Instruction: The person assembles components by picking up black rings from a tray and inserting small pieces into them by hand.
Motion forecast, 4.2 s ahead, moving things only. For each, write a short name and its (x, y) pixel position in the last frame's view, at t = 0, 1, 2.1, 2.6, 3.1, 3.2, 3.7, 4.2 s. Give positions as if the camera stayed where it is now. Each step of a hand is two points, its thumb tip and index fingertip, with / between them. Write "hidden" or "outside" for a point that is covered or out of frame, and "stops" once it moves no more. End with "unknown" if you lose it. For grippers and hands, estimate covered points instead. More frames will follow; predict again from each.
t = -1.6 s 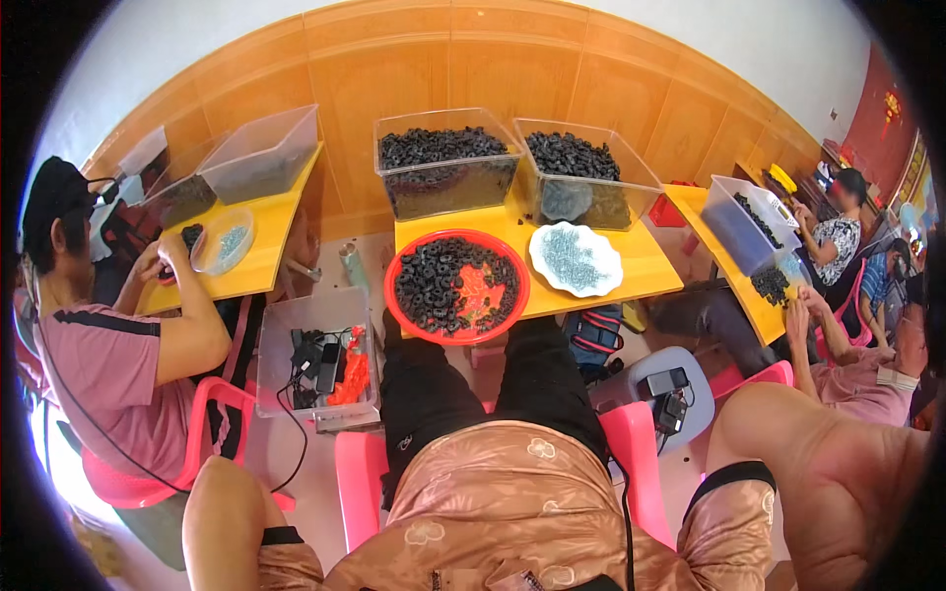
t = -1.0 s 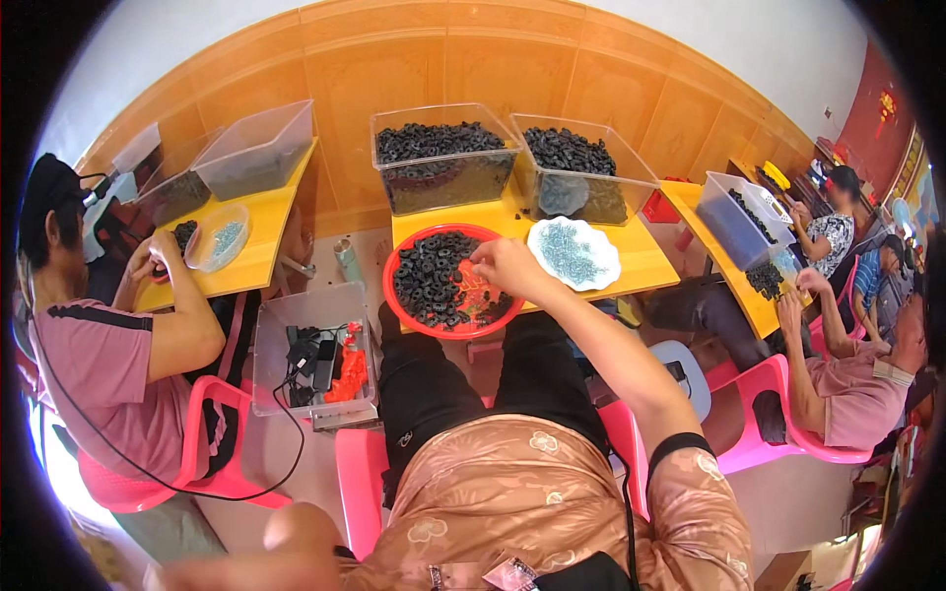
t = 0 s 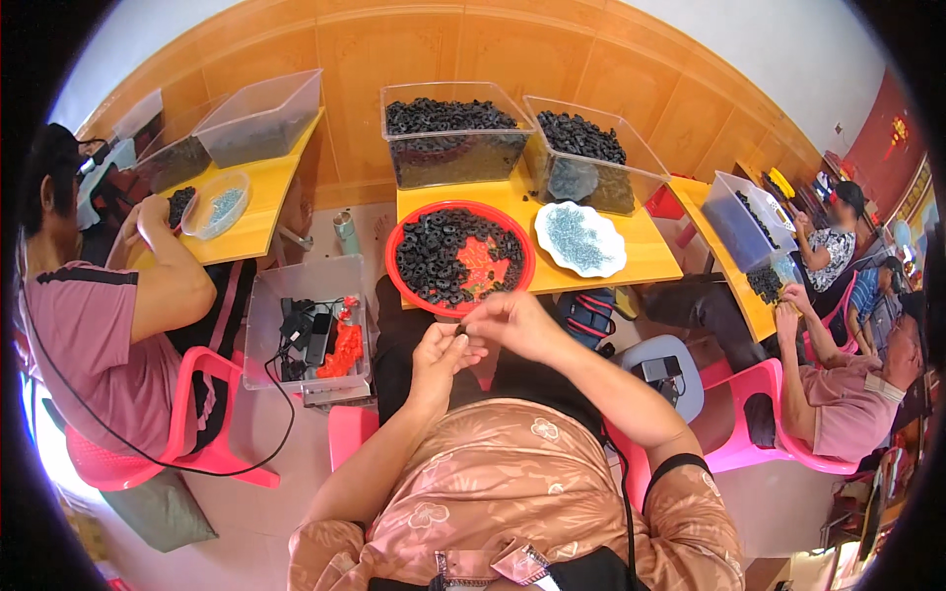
left hand: (464, 333)/(466, 326) (454, 325)/(453, 313) (456, 328)/(455, 323) (448, 323)/(447, 319) stops
right hand: (475, 317)/(473, 314) (481, 311)/(476, 306) (468, 346)/(458, 321) (496, 267)/(499, 261) (490, 269)/(496, 263) (488, 264)/(492, 258) (482, 273)/(483, 271) (509, 246)/(510, 244)

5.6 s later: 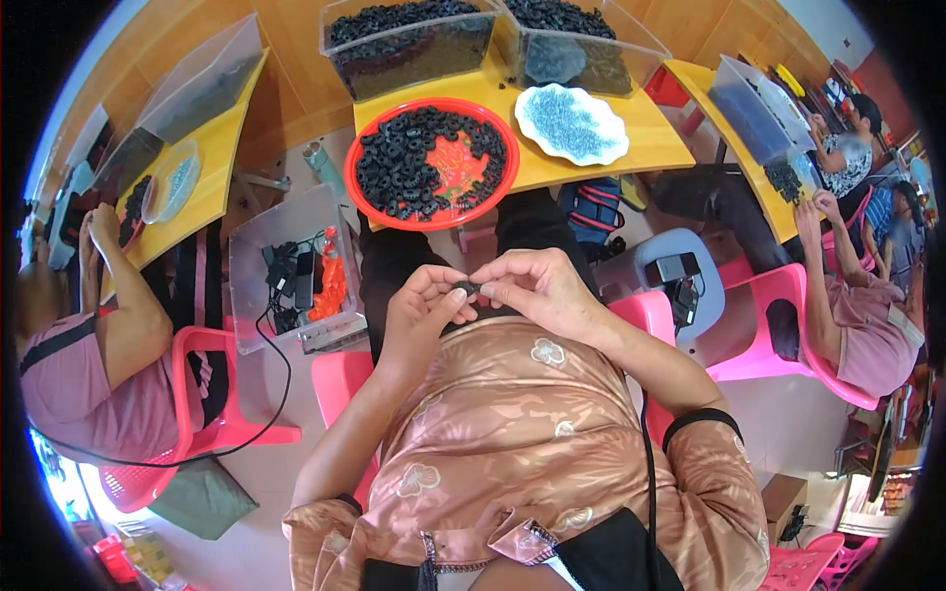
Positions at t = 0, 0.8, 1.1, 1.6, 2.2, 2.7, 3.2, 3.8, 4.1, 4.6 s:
black plastic ring: (464, 288) (470, 318) (474, 322) (479, 332) (494, 284) hidden hidden hidden hidden hidden
left hand: (462, 292)/(463, 278) (467, 322)/(468, 315) (471, 327)/(472, 321) (475, 336)/(478, 328) (472, 317)/(464, 291) (475, 316)/(471, 298) (473, 314)/(470, 298) (424, 283)/(437, 271) stops
right hand: (491, 287)/(478, 280) (488, 318)/(474, 294) (487, 323)/(483, 305) (491, 333)/(489, 330) (498, 266)/(500, 271) (488, 123)/(495, 124) (459, 136)/(471, 131) (440, 291)/(430, 279) (451, 294)/(440, 284) (471, 176)/(473, 170)

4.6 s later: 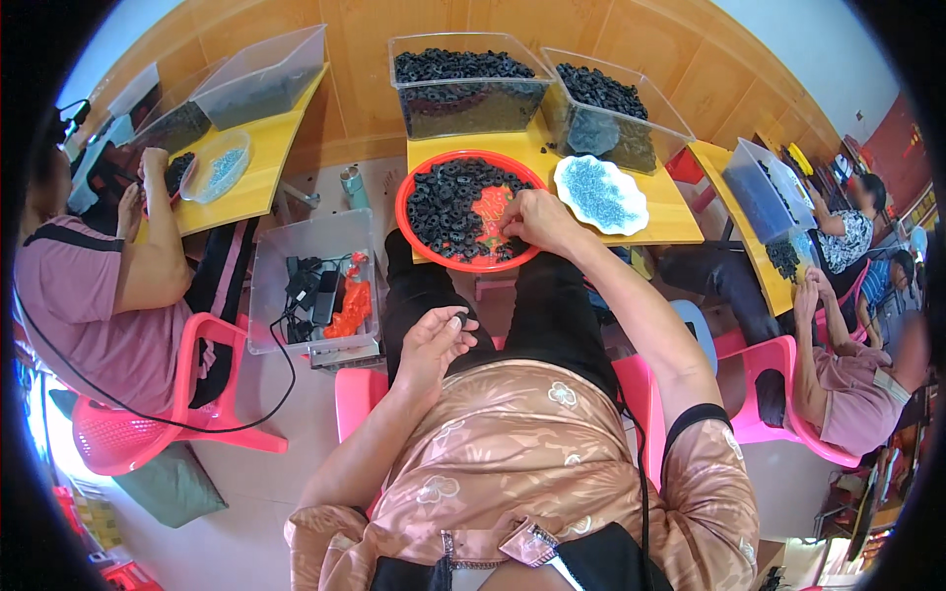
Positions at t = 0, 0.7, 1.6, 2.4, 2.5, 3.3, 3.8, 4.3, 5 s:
black plastic ring: (460, 318) (475, 327) (477, 328) (485, 340) (488, 346) (483, 336) (480, 332) (485, 338) (497, 357)
left hand: (454, 320)/(463, 311) (469, 331)/(472, 320) (469, 332)/(471, 313) (481, 348)/(486, 330) (484, 353)/(491, 336) (476, 338)/(484, 323) (471, 335)/(478, 320) (478, 341)/(483, 330) (495, 360)/(498, 355)
right hand: (507, 229)/(509, 224) (500, 324)/(497, 321) (500, 322)/(496, 316) (496, 340)/(488, 324) (494, 351)/(487, 330) (521, 202)/(516, 197) (499, 224)/(503, 217) (510, 298)/(502, 293) (514, 362)/(504, 343)

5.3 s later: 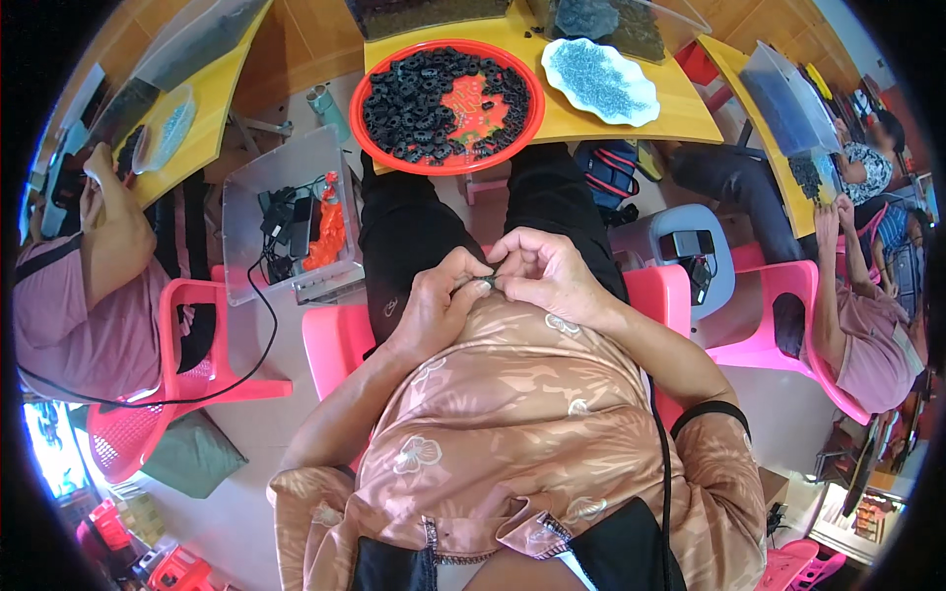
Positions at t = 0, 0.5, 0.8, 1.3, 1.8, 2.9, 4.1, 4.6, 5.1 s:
black plastic ring: (486, 279) (491, 286) (484, 279) (484, 267) (474, 257) hidden hidden hidden hidden
left hand: (482, 284)/(484, 276) (484, 290)/(489, 281) (481, 283)/(483, 275) (480, 272)/(489, 260) (474, 263)/(481, 244) (456, 237)/(463, 221) (453, 237)/(462, 230) (454, 239)/(462, 231) (446, 234)/(455, 226)
right hand: (502, 285)/(492, 260) (502, 285)/(499, 282) (493, 278)/(495, 280) (499, 255)/(493, 265) (483, 233)/(494, 282) (511, 149)/(522, 184) (477, 104)/(476, 97) (466, 91)/(460, 86) (437, 93)/(438, 82)

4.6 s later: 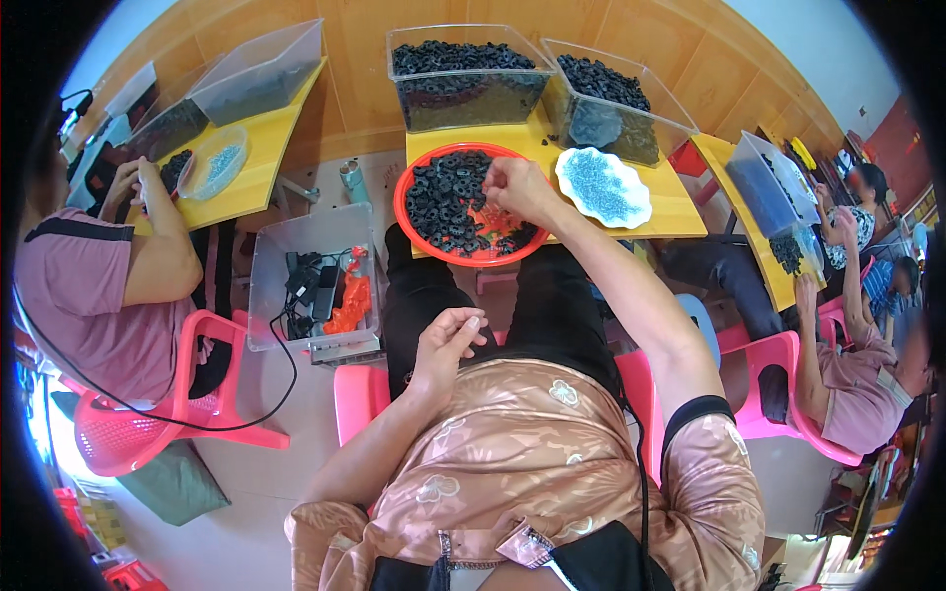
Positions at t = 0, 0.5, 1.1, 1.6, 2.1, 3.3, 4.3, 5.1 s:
black plastic ring: hidden hidden (471, 192) (476, 309) (466, 312) (492, 349) (491, 335) (494, 336)
left hand: (474, 320)/(481, 315) (468, 316)/(476, 310) (459, 310)/(467, 305) (473, 323)/(473, 294) (463, 317)/(465, 307) (487, 347)/(494, 343) (482, 332)/(487, 330) (488, 338)/(489, 331)
right hand: (492, 192)/(487, 187) (467, 191)/(468, 181) (471, 200)/(475, 186) (486, 313)/(481, 307) (498, 313)/(484, 312) (498, 339)/(484, 314) (485, 209)/(486, 200) (513, 335)/(506, 324)

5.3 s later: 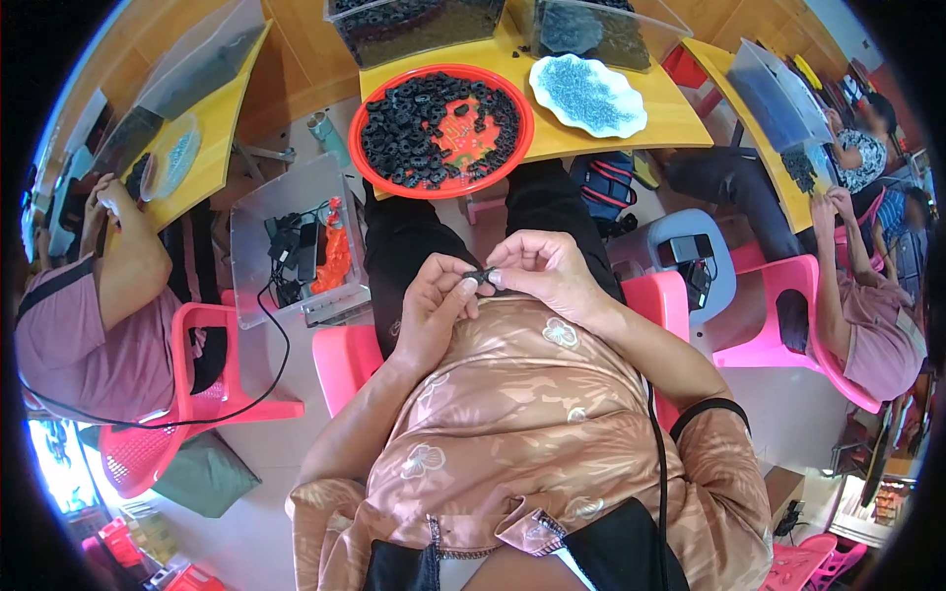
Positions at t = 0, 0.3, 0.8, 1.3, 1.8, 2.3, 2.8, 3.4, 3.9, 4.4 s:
black plastic ring: (475, 276) (473, 277) (473, 281) (486, 289) (484, 295) hidden hidden hidden hidden hidden
left hand: (470, 281)/(471, 272) (471, 282)/(470, 274) (470, 284)/(470, 278) (477, 295)/(477, 286) (479, 299)/(481, 290) (487, 289)/(478, 265) (488, 289)/(481, 269) (450, 255)/(458, 245) (439, 254)/(446, 246) (432, 254)/(437, 242)
right hand: (496, 275)/(491, 264) (495, 276)/(491, 264) (490, 283)/(496, 274) (500, 294)/(491, 282) (492, 302)/(489, 299) (572, 11)/(568, 9) (481, 112)/(483, 103) (466, 221)/(463, 207) (470, 150)/(469, 141) (462, 137)/(466, 133)

